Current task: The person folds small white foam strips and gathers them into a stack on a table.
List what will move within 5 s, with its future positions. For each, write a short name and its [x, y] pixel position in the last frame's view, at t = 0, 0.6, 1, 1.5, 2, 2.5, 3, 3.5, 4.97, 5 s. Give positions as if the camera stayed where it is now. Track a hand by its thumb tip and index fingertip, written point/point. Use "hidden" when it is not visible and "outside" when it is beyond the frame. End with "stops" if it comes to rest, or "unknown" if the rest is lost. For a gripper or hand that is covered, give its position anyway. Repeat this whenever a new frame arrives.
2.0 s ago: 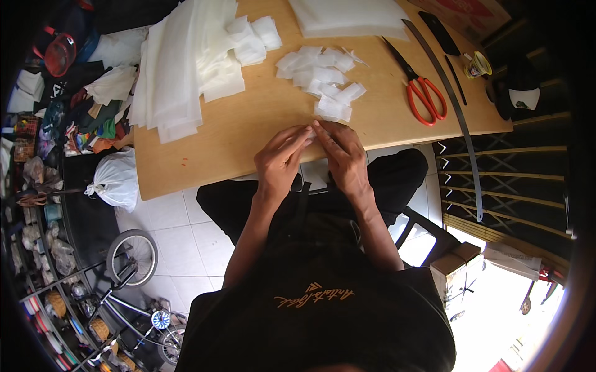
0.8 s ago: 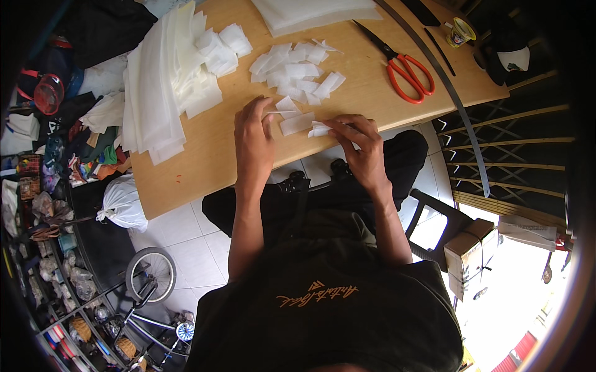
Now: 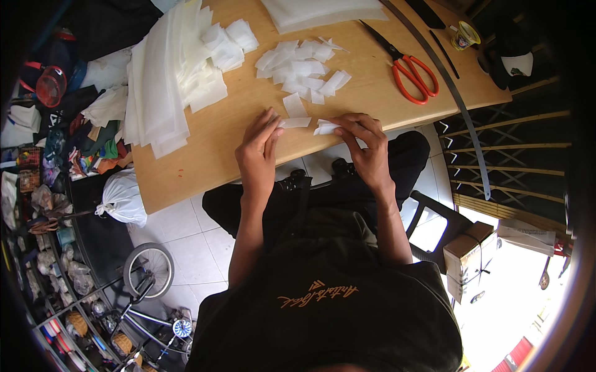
stack of small white foam strips: [327, 127] [299, 140] [298, 142] [298, 139] [311, 146] [305, 141] [301, 135] [303, 135] stops
small white foam strip: [290, 123] [290, 123] [290, 123] [290, 123] [302, 126] [300, 129] hidden hidden hidden hidden
small white foam strip: [294, 105] [294, 105] [294, 105] [294, 105] [294, 105] [294, 105] [294, 105] [294, 105] [303, 123] [305, 123]
left hand: [277, 131]/[276, 117] [283, 135]/[280, 127] [289, 146]/[288, 136] [296, 144]/[293, 130] [287, 128]/[281, 114] [288, 135]/[288, 126] [299, 141]/[297, 126] [298, 142]/[300, 124] [293, 130]/[296, 121] [292, 132]/[296, 123]
right hand: [338, 133]/[333, 118] [306, 143]/[304, 132] [305, 143]/[300, 130] [315, 148]/[299, 126] [323, 150]/[318, 137] [318, 147]/[313, 136] [316, 137]/[304, 116] [324, 147]/[305, 123] [317, 136]/[315, 118] [317, 135]/[316, 117]

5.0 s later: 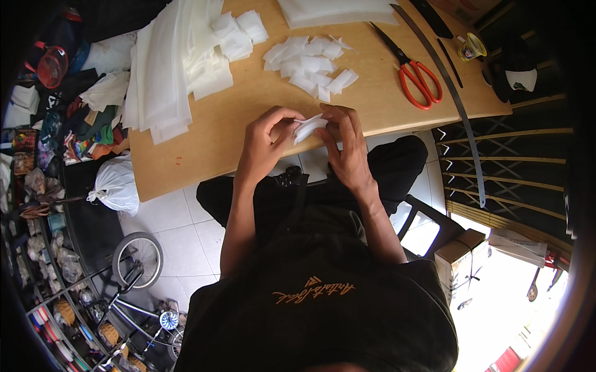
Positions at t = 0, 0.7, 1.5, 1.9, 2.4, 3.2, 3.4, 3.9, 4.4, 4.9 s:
stack of small white foam strips: [309, 129] [311, 123] [337, 122] [343, 123] [323, 129] [295, 136] [294, 137] [299, 131] [304, 131] [305, 131]
small white foam strip: [343, 81] [343, 81] [345, 79] [344, 81] [320, 113] [297, 124] [299, 119] hidden hidden hidden
left hand: [295, 126]/[299, 117] [305, 130]/[306, 115] [343, 95]/[334, 79] [337, 84]/[331, 76] [314, 116]/[313, 109] [288, 125]/[293, 117] [291, 127]/[294, 119] [296, 138]/[294, 122] stops
right hand: [320, 131]/[320, 113] [317, 131]/[314, 112] [344, 130]/[343, 116] [350, 132]/[352, 113] [328, 137]/[328, 120] [304, 141]/[300, 125] [304, 139]/[299, 123] [304, 137]/[304, 111] [310, 139]/[313, 118] [318, 129]/[315, 119]

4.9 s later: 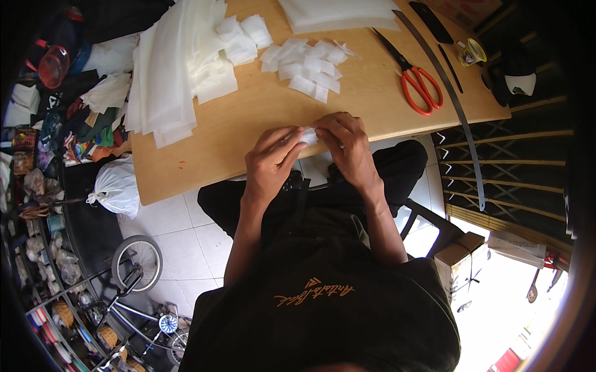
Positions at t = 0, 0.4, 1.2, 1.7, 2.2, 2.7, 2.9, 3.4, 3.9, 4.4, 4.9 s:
stack of small white foam strips: [308, 137] [308, 138] [304, 140] [305, 134] [310, 129] [329, 126] [329, 125] [329, 124] [327, 127] [313, 132] [313, 132]
small white foam strip: hidden hidden hidden hidden hidden hidden hidden [329, 93] [323, 99] [320, 110] [316, 121]
left hand: [300, 143]/[301, 128] [302, 143]/[302, 128] [298, 148]/[302, 133] [298, 143]/[301, 129] [305, 136]/[304, 124] [326, 91]/[309, 80] [325, 94]/[312, 81] [325, 101]/[325, 83] [316, 99]/[319, 92] [310, 126]/[312, 116] [309, 141]/[308, 125]
right hand: [321, 135]/[318, 125] [321, 134]/[314, 127] [317, 151]/[306, 131] [320, 147]/[307, 124] [323, 140]/[314, 118] [339, 131]/[337, 118] [339, 130]/[337, 116] [339, 130]/[337, 117] [336, 132]/[334, 118] [321, 136]/[319, 113] [320, 139]/[324, 106]

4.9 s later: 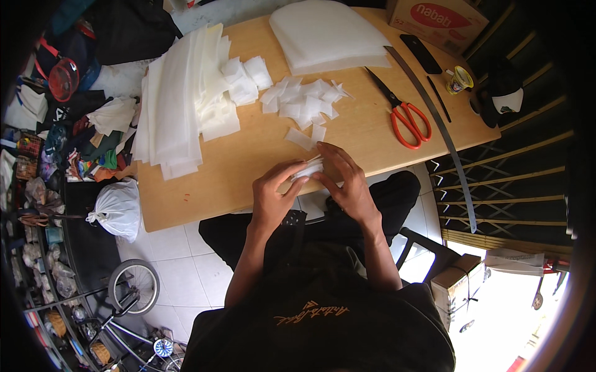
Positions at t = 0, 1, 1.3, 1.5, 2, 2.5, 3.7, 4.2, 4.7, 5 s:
stack of small white foam strips: [308, 170] [306, 170] [308, 170] [314, 171] [315, 173] [310, 173] [309, 169] [324, 173] [307, 174] [302, 174]
small white foam strip: [300, 139] [300, 139] [300, 139] [298, 136] [301, 156] [304, 163] hidden hidden hidden hidden
small white foam strip: [319, 134] [319, 134] [319, 134] [319, 134] [319, 134] [319, 134] [319, 134] [319, 133] [312, 160] hidden
left hand: [305, 179]/[303, 164] [302, 179]/[298, 161] [291, 169]/[288, 155] [298, 142]/[286, 128] [298, 156]/[295, 150] [302, 164]/[302, 159] [305, 178]/[305, 158] [319, 140]/[308, 133] [302, 162]/[310, 154] [294, 167]/[301, 155]
right hand: [315, 176]/[319, 146] [318, 178]/[310, 159] [318, 179]/[311, 160] [321, 178]/[315, 162] [321, 182]/[317, 165] [314, 178]/[311, 163] [318, 178]/[314, 156] [334, 181]/[330, 164] [316, 181]/[310, 163] [312, 179]/[304, 162]

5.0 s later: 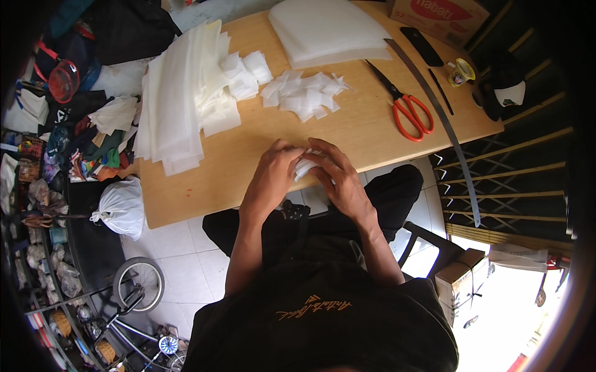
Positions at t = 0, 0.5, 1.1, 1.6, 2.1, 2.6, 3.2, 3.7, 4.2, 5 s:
stack of small white foam strips: [304, 167] [305, 165] [307, 160] [332, 151] [333, 152] [323, 156] [294, 172] [289, 167] stops
small white foam strip: hidden hidden hidden hidden hidden [306, 115] [292, 163] hidden hidden hidden
small white foam strip: hidden hidden hidden hidden hidden [329, 113] [329, 113] [329, 113] [331, 111] [306, 143]
left hand: [296, 161]/[303, 149] [308, 175]/[302, 155] [303, 169]/[304, 149] [287, 113]/[284, 103] [327, 112]/[328, 104] [305, 118]/[308, 111] [287, 162]/[288, 155] [289, 177]/[283, 159] stops
right hand: [314, 173]/[306, 155] [314, 172]/[309, 149] [315, 171]/[310, 149] [341, 159]/[342, 144] [340, 161]/[342, 144] [332, 164]/[331, 147] [303, 175]/[301, 160] [297, 174]/[295, 157] [332, 121]/[338, 108] [317, 145]/[316, 137]

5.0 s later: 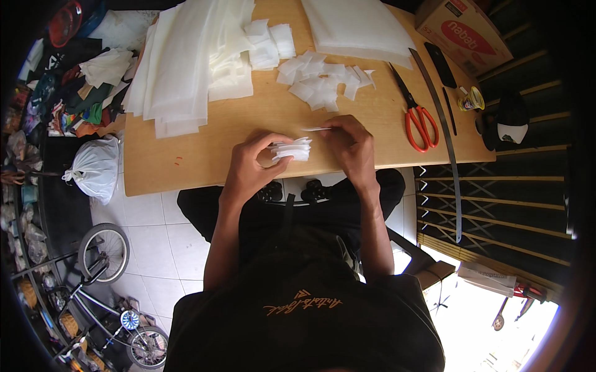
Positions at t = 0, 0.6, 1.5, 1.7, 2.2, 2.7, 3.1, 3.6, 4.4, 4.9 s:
small white foam strip: [318, 129] [297, 139] hidden hidden hidden hidden hidden hidden hidden hidden
small white foam strip: hidden hidden hidden hidden hidden [321, 121] [286, 132] hidden hidden hidden
right hand: [326, 133]/[326, 125] [305, 145]/[304, 138] [335, 105]/[341, 96] [331, 105]/[342, 96] [329, 111]/[341, 102] [371, 100]/[373, 95] [299, 135]/[296, 128] [294, 148]/[293, 135] [291, 97]/[302, 89] [291, 107]/[297, 92]

